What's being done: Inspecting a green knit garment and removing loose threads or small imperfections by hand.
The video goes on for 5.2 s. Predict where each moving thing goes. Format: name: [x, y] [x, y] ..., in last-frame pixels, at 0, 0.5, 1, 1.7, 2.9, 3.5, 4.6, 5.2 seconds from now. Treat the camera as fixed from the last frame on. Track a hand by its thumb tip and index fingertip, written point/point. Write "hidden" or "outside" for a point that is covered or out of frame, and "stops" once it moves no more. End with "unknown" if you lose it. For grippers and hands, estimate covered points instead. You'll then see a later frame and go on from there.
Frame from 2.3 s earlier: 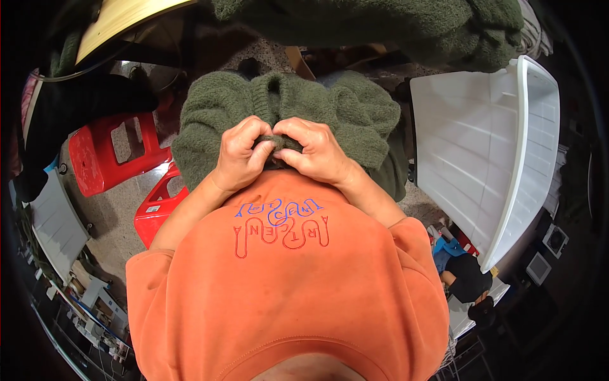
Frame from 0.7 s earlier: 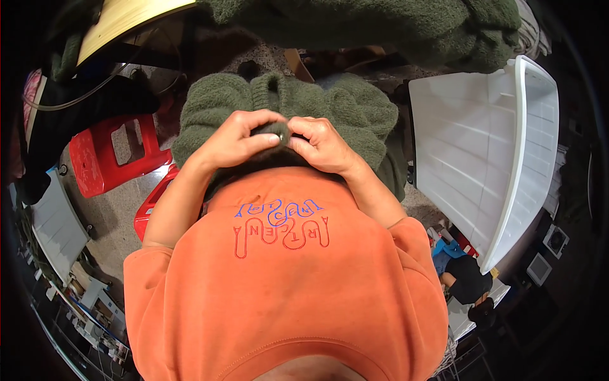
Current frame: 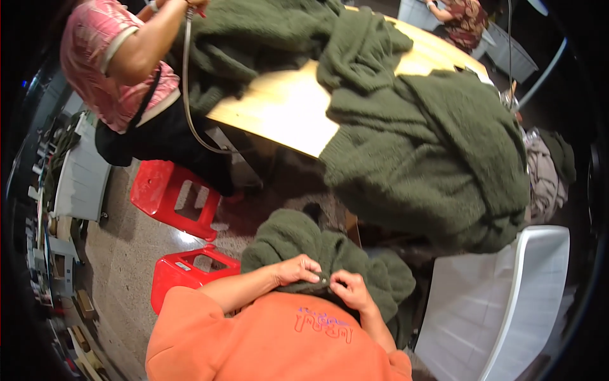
left hand: [318, 281]/[319, 281] [327, 283]/[325, 285] [326, 283]/[327, 284] [327, 278]/[328, 280] [326, 278]/[325, 275] [316, 267]/[321, 261] stops
right hand: [333, 285]/[333, 283] [330, 285]/[331, 279] [328, 288]/[330, 283] [329, 285]/[332, 280] [331, 281]/[330, 276] [323, 271]/[325, 269] [327, 275]/[330, 273] [328, 277]/[332, 277]

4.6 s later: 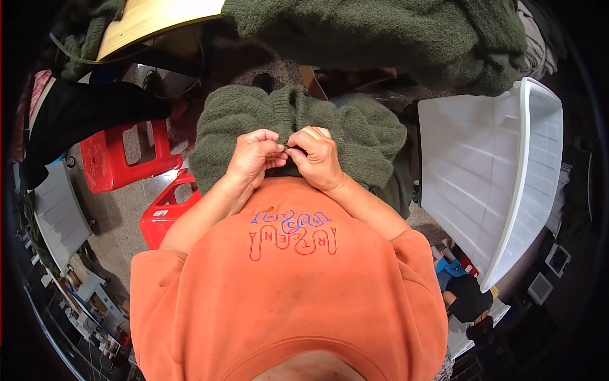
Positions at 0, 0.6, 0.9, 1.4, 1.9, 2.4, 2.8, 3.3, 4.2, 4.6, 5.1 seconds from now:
right hand: [292, 149]/[294, 146] [293, 152]/[296, 151] [294, 152]/[294, 153] [293, 154]/[294, 152] [293, 155]/[295, 151] [295, 151]/[293, 148] [295, 150]/[294, 148] [298, 143]/[296, 142] stops

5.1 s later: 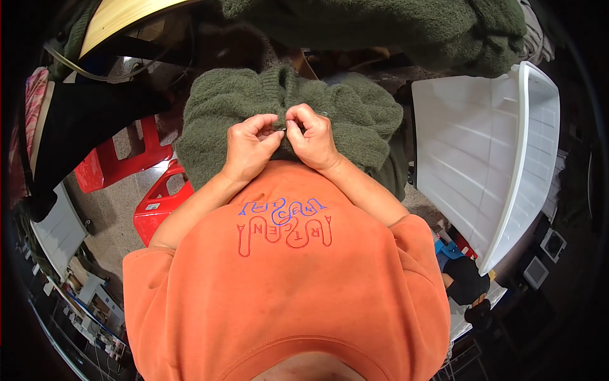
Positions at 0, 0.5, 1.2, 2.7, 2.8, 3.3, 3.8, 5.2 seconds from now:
left hand: [278, 134]/[277, 119] [273, 124]/[272, 112] [281, 142]/[283, 130] [277, 139]/[269, 133] [273, 137]/[269, 131] [269, 132]/[266, 133] [268, 132]/[266, 136] [272, 130]/[277, 118]
right hand: [290, 121]/[290, 119] [285, 134]/[287, 124] [287, 140]/[291, 125] [282, 141]/[287, 129] [281, 134]/[287, 127] [280, 140]/[284, 132] [281, 138]/[279, 131] [289, 129]/[287, 132]

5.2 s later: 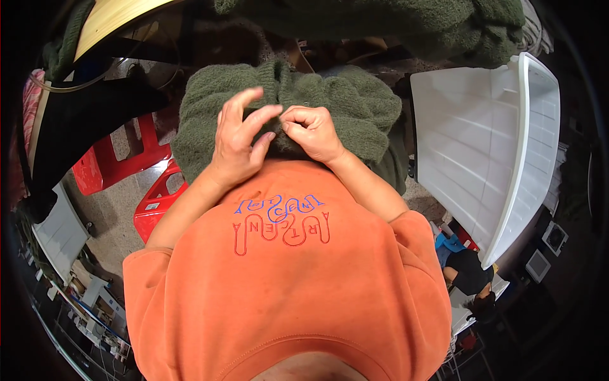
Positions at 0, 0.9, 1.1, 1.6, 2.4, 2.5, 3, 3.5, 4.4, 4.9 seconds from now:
left hand: [267, 124]/[272, 112] [265, 136]/[271, 134] [261, 139]/[268, 135] [268, 134]/[270, 131] [268, 137]/[269, 132] [267, 137]/[270, 132] [270, 132]/[271, 135] [275, 135]/[275, 136] [268, 126]/[270, 124] [274, 131]/[275, 130]
right hand: [286, 124]/[283, 126] [281, 142]/[277, 137] [284, 143]/[277, 138] [273, 140]/[283, 130] [281, 132]/[281, 131] [283, 131]/[282, 129] [273, 136]/[275, 138] [284, 120]/[283, 127] [290, 117]/[287, 116] [285, 127]/[284, 125]

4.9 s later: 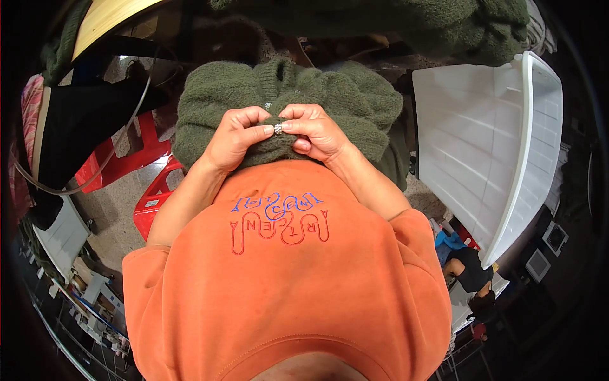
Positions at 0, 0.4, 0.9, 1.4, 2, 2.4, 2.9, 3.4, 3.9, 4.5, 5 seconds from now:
left hand: [272, 129]/[273, 128] [269, 128]/[269, 126] [278, 129]/[278, 123] [270, 128]/[270, 123] [264, 132]/[266, 130] [264, 129]/[267, 128] [261, 168]/[254, 160] [262, 127]/[259, 132] [255, 131]/[258, 125] [245, 131]/[252, 120] [261, 122]/[262, 132]
right hand: [283, 124]/[282, 123] [277, 128]/[279, 129] [281, 130]/[281, 128] [285, 131]/[280, 127] [284, 137]/[283, 131] [283, 133]/[281, 127] [289, 131]/[279, 125] [269, 150]/[264, 125] [269, 139]/[269, 137] [264, 133]/[262, 127] [275, 131]/[278, 130]

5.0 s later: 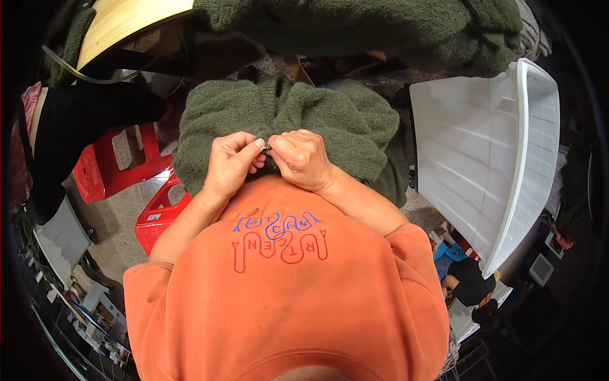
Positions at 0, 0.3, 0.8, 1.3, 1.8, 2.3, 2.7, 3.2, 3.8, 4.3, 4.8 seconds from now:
left hand: [262, 141]/[263, 150] [260, 142]/[264, 146] [262, 140]/[263, 142] [260, 150]/[259, 147] [261, 158]/[261, 153] [263, 160]/[264, 156] [263, 159]/[264, 155] [265, 155]/[261, 144] [268, 158]/[259, 147] [268, 152]/[257, 144] [263, 150]/[251, 142]
right hand: [275, 149]/[278, 148] [277, 148]/[276, 145] [272, 145]/[282, 148] [278, 147]/[284, 154] [278, 154]/[284, 160] [280, 160]/[294, 164] [280, 162]/[292, 166] [277, 153]/[281, 156] [279, 155]/[281, 155] [282, 149]/[279, 152] [277, 158]/[279, 160]

